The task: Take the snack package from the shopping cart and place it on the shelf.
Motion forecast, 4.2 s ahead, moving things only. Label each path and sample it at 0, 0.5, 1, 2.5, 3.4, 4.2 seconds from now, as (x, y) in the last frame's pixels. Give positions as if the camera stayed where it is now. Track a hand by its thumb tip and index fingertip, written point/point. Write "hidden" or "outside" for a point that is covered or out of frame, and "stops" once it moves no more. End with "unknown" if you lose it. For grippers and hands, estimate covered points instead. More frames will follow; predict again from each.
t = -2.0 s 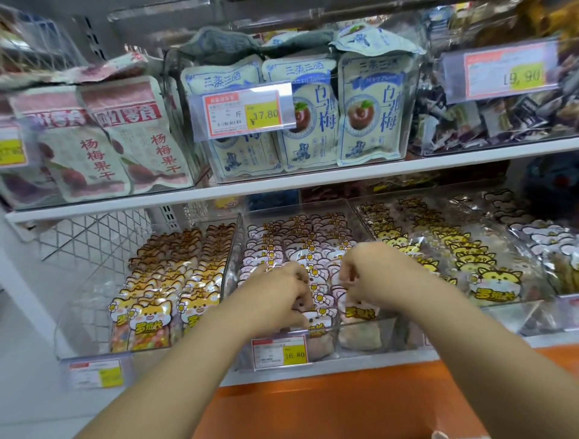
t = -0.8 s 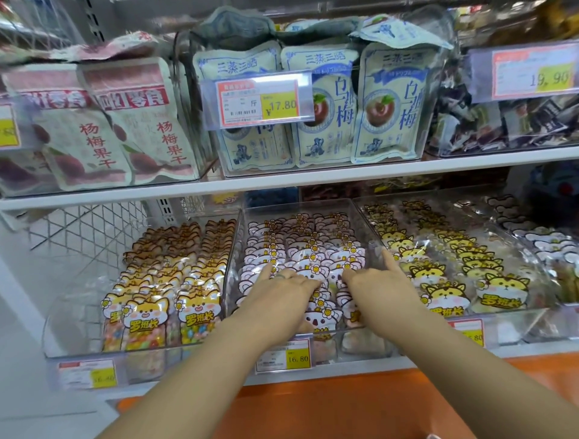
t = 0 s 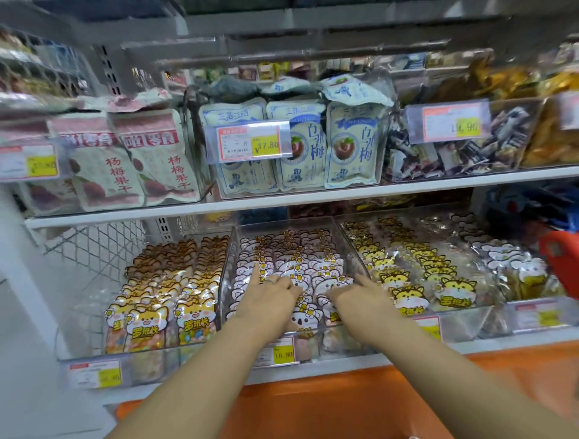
left hand: (298, 326)/(301, 286) (451, 312)/(456, 284) outside outside outside outside
right hand: (354, 308)/(333, 296) (488, 318)/(447, 301) outside outside outside outside

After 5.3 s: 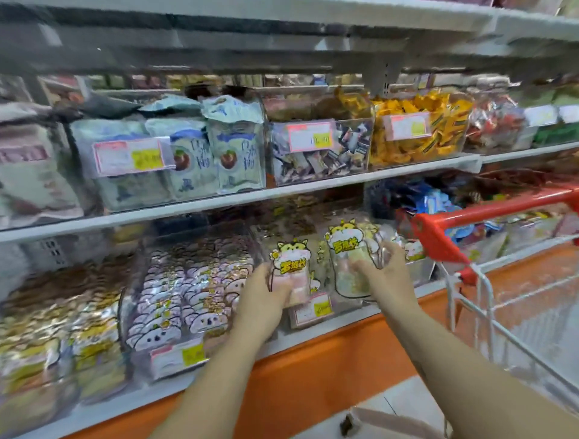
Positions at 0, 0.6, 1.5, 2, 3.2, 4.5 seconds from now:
tiger pack of pink marshmallows: (291, 272) (313, 267) (306, 287) (305, 287) (308, 290) hidden
tiger pack of green marshmallows: (350, 260) (347, 245) (358, 245) (353, 245) (349, 246) (353, 234)
left hand: (287, 283)/(277, 263) (306, 277)/(298, 254) (292, 295)/(287, 287) (302, 293)/(297, 267) (304, 293)/(303, 263) (344, 255)/(338, 241)
right hand: (349, 256)/(379, 238) (346, 249)/(364, 229) (354, 252)/(375, 230) (348, 252)/(370, 231) (345, 256)/(358, 235) (351, 232)/(340, 246)

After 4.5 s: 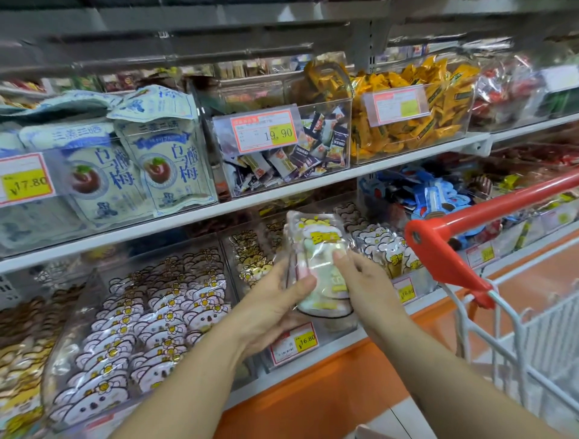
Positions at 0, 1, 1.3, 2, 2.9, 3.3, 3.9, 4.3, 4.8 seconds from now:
tiger pack of green marshmallows: (323, 267) (321, 297) (329, 309) (329, 309) (329, 309) (329, 309) hidden hidden hidden
tiger pack of pastel marshmallows: hidden (297, 281) (289, 279) (302, 279) (328, 278) (325, 287) (314, 301) (325, 304) (325, 304)
tiger pack of dark pink sweets: hidden (276, 273) (261, 277) (279, 276) (288, 301) (288, 299) (289, 308) (288, 318) (288, 318)
left hand: (323, 283)/(319, 258) (292, 296)/(264, 258) (284, 297)/(250, 262) (302, 304)/(269, 268) (290, 311)/(275, 292) (287, 305)/(280, 290) (270, 311)/(282, 283) (272, 316)/(279, 287) (266, 319)/(275, 308)
right hand: (333, 247)/(324, 262) (321, 300)/(342, 236) (321, 293)/(313, 270) (312, 285)/(319, 234) (337, 270)/(329, 256) (338, 280)/(335, 273) (337, 294)/(324, 289) (353, 285)/(339, 281) (342, 287)/(334, 267)

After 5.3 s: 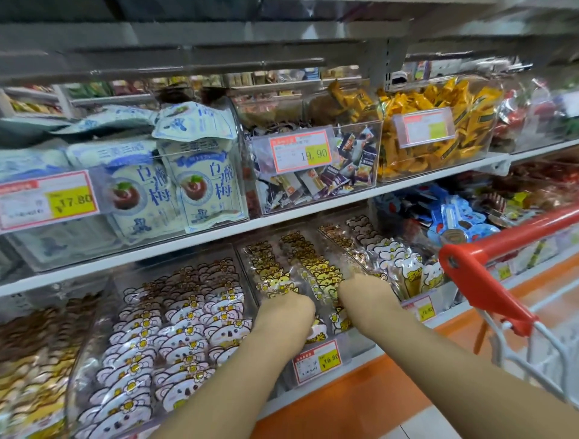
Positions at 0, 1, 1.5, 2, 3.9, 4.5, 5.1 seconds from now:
left hand: (302, 326)/(298, 323) outside unknown
right hand: (367, 298)/(356, 298) outside outside outside outside outside outside

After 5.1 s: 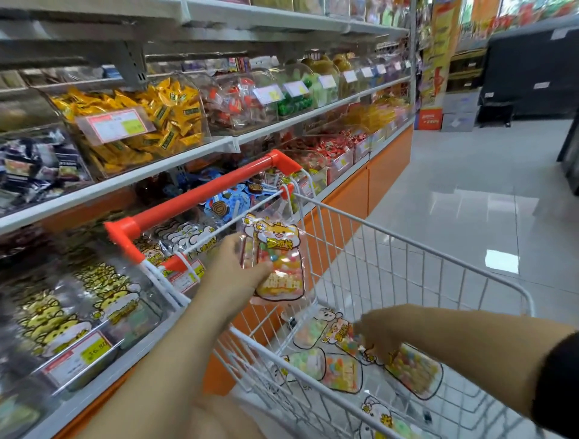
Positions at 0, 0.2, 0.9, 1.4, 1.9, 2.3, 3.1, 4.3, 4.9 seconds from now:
orange fox jelly bean pack: (262, 256) (269, 259) (271, 258) (267, 253) (78, 279) outside outside outside outside
orange fox jelly bean pack: (280, 261) (287, 265) (289, 265) (283, 260) (114, 278) outside outside outside outside
orange fox jelly bean pack: (413, 368) (413, 368) (433, 384) (369, 326) hidden hidden hidden hidden hidden
left hand: (274, 264)/(256, 240) (281, 265)/(261, 235) (281, 266)/(257, 229) (275, 263)/(252, 224) (94, 282)/(72, 245) outside outside outside outside
right hand: (378, 355)/(360, 333) (409, 377)/(368, 332) (407, 358)/(394, 339) (368, 311)/(362, 299) (124, 235)/(116, 219) outside outside outside outside

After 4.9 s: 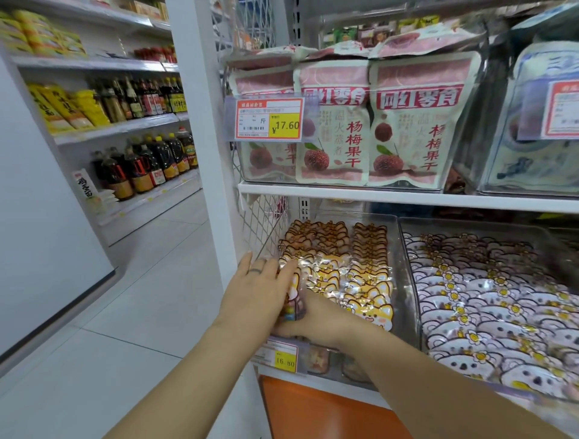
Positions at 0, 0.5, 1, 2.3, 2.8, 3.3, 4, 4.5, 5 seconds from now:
orange fox jelly bean pack: (289, 303) (289, 312) (285, 309) (291, 314) (290, 315) (288, 317) (284, 320) (284, 320) hidden
orange fox jelly bean pack: (290, 303) (290, 315) (285, 315) (291, 318) (290, 320) (290, 321) (284, 326) (284, 326) hidden
orange fox jelly bean pack: (291, 300) (290, 318) (284, 321) (291, 322) (291, 324) (291, 325) (283, 330) (283, 330) hidden
left hand: (274, 293)/(295, 249) (273, 296)/(292, 264) (253, 332)/(268, 304) (276, 328)/(290, 293) unknown
right hand: (272, 337)/(275, 317) (296, 333)/(298, 312) (301, 329)/(301, 329) (310, 345)/(317, 355) unknown

